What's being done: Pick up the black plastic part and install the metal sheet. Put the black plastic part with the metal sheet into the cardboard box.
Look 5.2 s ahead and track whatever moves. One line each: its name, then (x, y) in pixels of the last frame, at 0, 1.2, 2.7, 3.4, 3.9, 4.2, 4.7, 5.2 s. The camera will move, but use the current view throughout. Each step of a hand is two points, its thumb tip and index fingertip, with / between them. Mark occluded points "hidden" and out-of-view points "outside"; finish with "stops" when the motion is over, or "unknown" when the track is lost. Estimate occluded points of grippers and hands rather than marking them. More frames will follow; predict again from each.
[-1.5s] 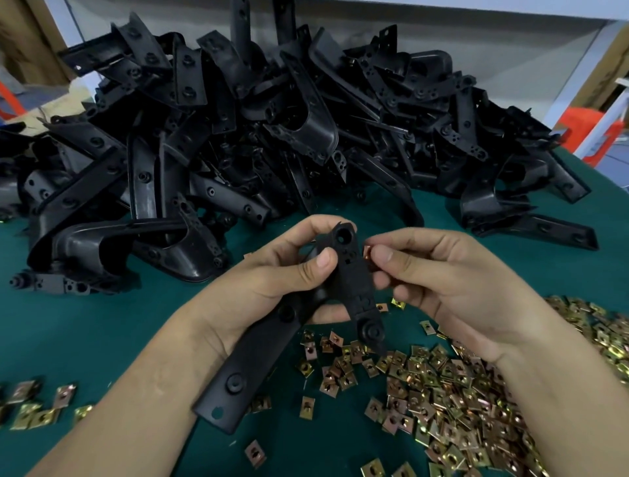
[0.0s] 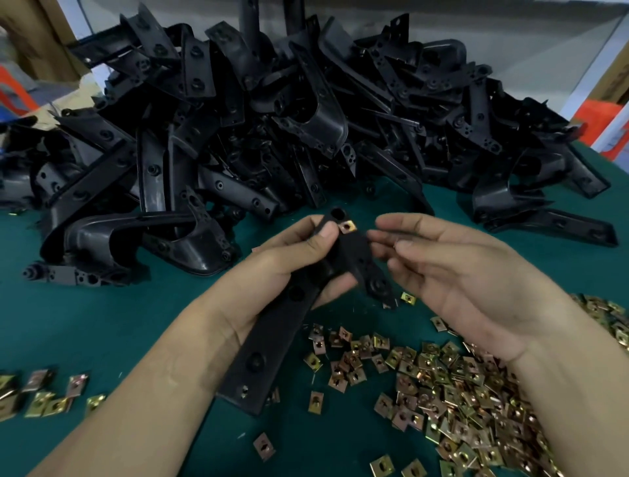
black plastic bracket: (298, 295) (299, 291) (315, 291) (571, 374) outside outside hidden hidden
small brass metal clip: (347, 227) (342, 224) (352, 223) outside hidden hidden hidden hidden
left hand: (339, 232)/(351, 230) (346, 264)/(345, 230) (356, 249)/(354, 231) (587, 424)/(597, 334) outside outside outside (335, 237)/(360, 222)
right hand: (394, 248)/(372, 227) (388, 260)/(368, 251) (355, 268)/(354, 233) outside unknown

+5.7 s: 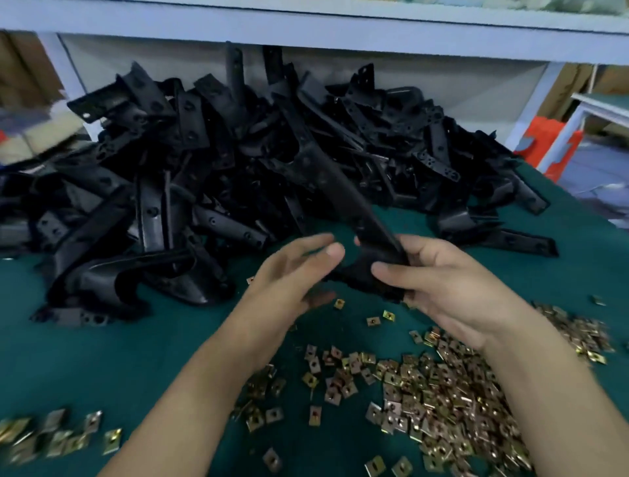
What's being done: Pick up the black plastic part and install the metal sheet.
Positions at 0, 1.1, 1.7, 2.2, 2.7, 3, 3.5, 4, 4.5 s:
black plastic bracket: (356, 216) (264, 261) (279, 271) (287, 272) (286, 272) (295, 277) (261, 261) (267, 264) (270, 264)
small brass metal clip: hidden (400, 349) (375, 272) (366, 262) (361, 269) (363, 273) (324, 242) (335, 250) (337, 251)
small brass metal clip: hidden hidden hidden hidden hidden hidden hidden (387, 364) (375, 325)
left hand: (349, 254)/(345, 243) (331, 262)/(331, 259) (332, 256)/(355, 262) (337, 259)/(363, 255) (336, 262)/(365, 264) (347, 270)/(371, 268) (310, 247)/(333, 245) (321, 254)/(345, 252) (323, 255)/(343, 252)
right hand: (375, 274)/(354, 247) (396, 354)/(394, 348) (382, 283)/(373, 272) (375, 268)/(364, 258) (364, 272)/(370, 260) (368, 273)/(378, 254) (388, 383)/(381, 361) (381, 373)/(384, 362) (373, 330)/(362, 327)

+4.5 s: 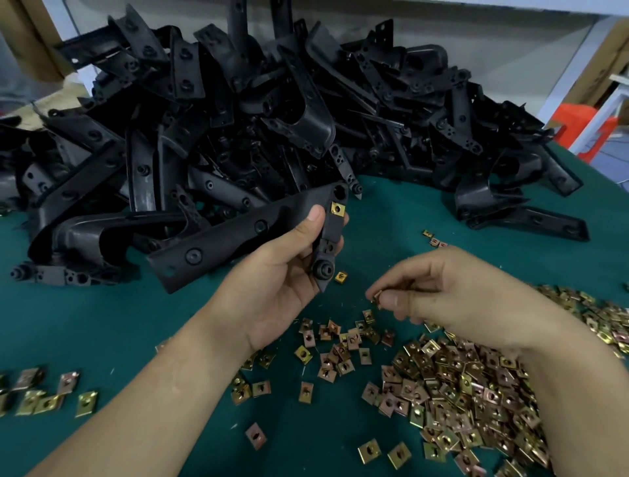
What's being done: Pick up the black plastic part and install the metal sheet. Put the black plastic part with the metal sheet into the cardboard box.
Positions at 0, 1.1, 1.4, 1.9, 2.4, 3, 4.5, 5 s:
black plastic bracket: (263, 225) (273, 226) (284, 230) (275, 228) (286, 229) (313, 227) outside hidden
small brass metal clip: (338, 209) (349, 201) (361, 212) (348, 205) (362, 216) (390, 247) hidden hidden
small brass metal clip: (377, 297) (351, 249) (346, 254) (340, 247) hidden hidden hidden hidden
left hand: (322, 213)/(345, 212) (325, 212)/(359, 216) (337, 218)/(369, 226) (321, 214)/(351, 220) (338, 226)/(353, 231) (377, 253)/(373, 236) outside (567, 362)/outside
right hand: (375, 302)/(363, 298) (361, 254)/(360, 238) (348, 257)/(351, 242) (351, 251)/(339, 227) (348, 258)/(337, 237) (365, 282)/(353, 238) outside (590, 384)/(576, 315)

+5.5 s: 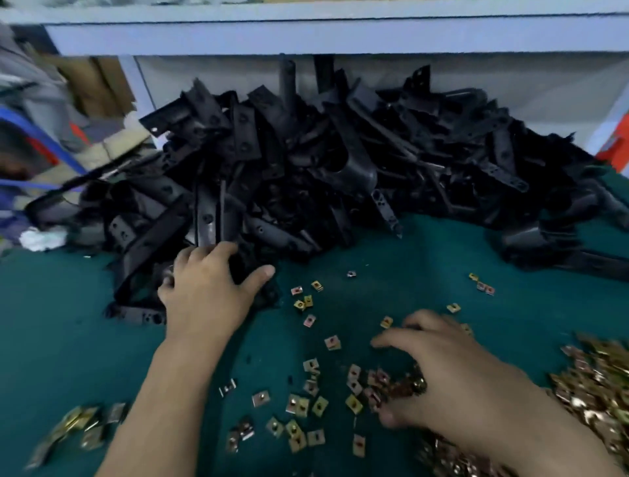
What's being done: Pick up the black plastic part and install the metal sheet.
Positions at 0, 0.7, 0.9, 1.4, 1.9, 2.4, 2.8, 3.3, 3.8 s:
black plastic bracket: (201, 270) (304, 256) (279, 256) (278, 225) (290, 261) (293, 291) (294, 296) (292, 304) (290, 314)
black plastic bracket: hidden hidden hidden (298, 197) (319, 224) (327, 291) (339, 290) (301, 307) hidden
small brass metal clip: hidden (398, 337) (396, 331) (394, 321) (396, 310) (393, 310) (396, 307) (403, 297) (404, 290)
left hand: (273, 267)/(231, 249) (294, 238)/(301, 217) (238, 238)/(251, 212) (246, 224)/(260, 204) (254, 238)/(270, 254) (286, 241)/(272, 251) (292, 281)/(274, 261) unknown
right hand: (367, 417)/(361, 329) (397, 326)/(384, 329) (401, 329)/(387, 333) (400, 316)/(387, 321) (405, 312)/(386, 305) (399, 312)/(383, 307) (399, 308)/(389, 305) (412, 300)/(397, 290) (410, 299)/(394, 277)

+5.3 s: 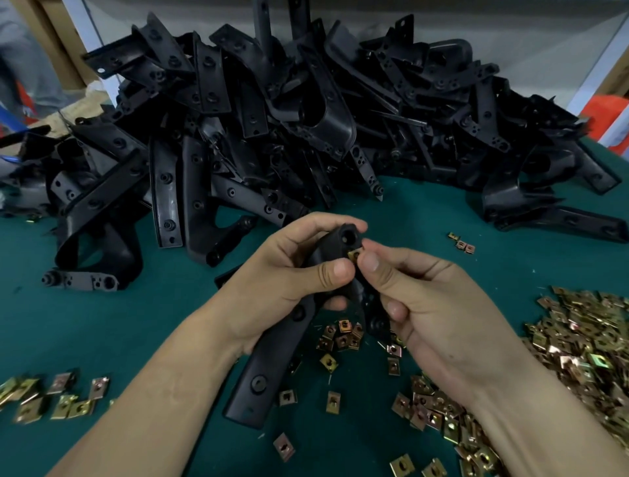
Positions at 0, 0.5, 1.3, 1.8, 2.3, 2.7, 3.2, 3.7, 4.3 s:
black plastic bracket: (300, 310) (287, 293) (283, 294) (281, 294) (278, 303) (278, 308) (279, 308) stops
small brass metal clip: (355, 254) (335, 230) (332, 226) (327, 227) (323, 233) (320, 238) (321, 237) hidden hidden
small brass metal clip: hidden (388, 298) (367, 253) (380, 247) (374, 254) (360, 262) (344, 272) (346, 278) (336, 262)
left hand: (359, 263)/(366, 229) (332, 237)/(342, 216) (324, 237)/(339, 211) (328, 235)/(336, 206) (318, 242)/(323, 232) (317, 245)/(322, 238) (319, 242)/(325, 233) (326, 247)/(330, 238) (315, 235)/(314, 223)
right hand: (368, 260)/(350, 241) (389, 294)/(364, 237) (379, 264)/(359, 242) (380, 263)/(365, 246) (377, 260)/(363, 245) (370, 268)/(350, 252) (352, 267)/(340, 259) (355, 284)/(350, 264) (320, 292)/(332, 265)

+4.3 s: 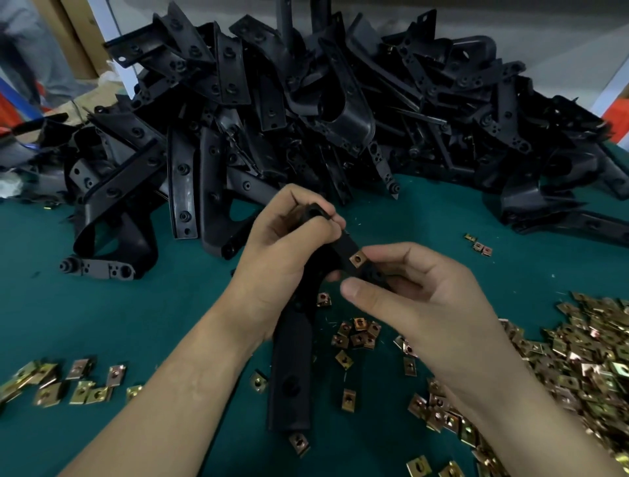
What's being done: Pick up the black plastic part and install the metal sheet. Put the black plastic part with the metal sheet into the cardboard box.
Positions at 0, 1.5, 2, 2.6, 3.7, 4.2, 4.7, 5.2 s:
black plastic bracket: (300, 305) outside outside hidden hidden hidden hidden hidden
black plastic bracket: hidden hidden hidden (415, 286) (314, 213) (305, 215) (284, 233) (281, 255)
small brass metal clip: hidden hidden hidden hidden hidden (383, 282) (379, 272) (378, 269)
left hand: (336, 230)/(336, 218) outside outside outside (337, 248)/(344, 200) (311, 203)/(347, 182) (305, 185)/(322, 196) (300, 186)/(335, 199)

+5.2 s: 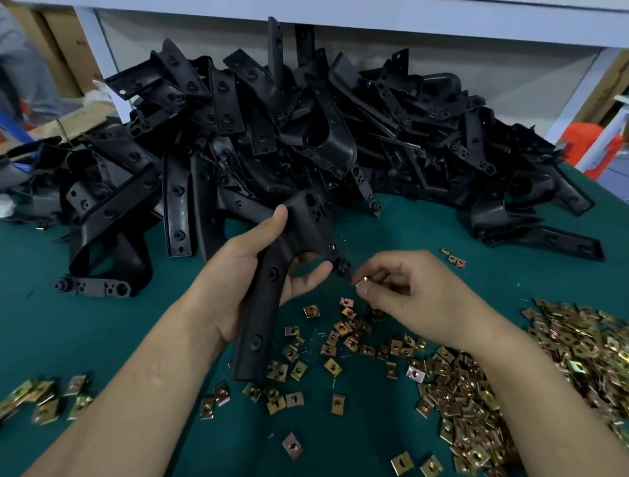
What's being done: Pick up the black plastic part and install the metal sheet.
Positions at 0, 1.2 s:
black plastic bracket: (276, 270) (275, 286)
small brass metal clip: (362, 282) (342, 323)
left hand: (290, 208)/(322, 220) (313, 237)/(319, 208)
right hand: (357, 287)/(350, 285) (339, 324)/(337, 310)

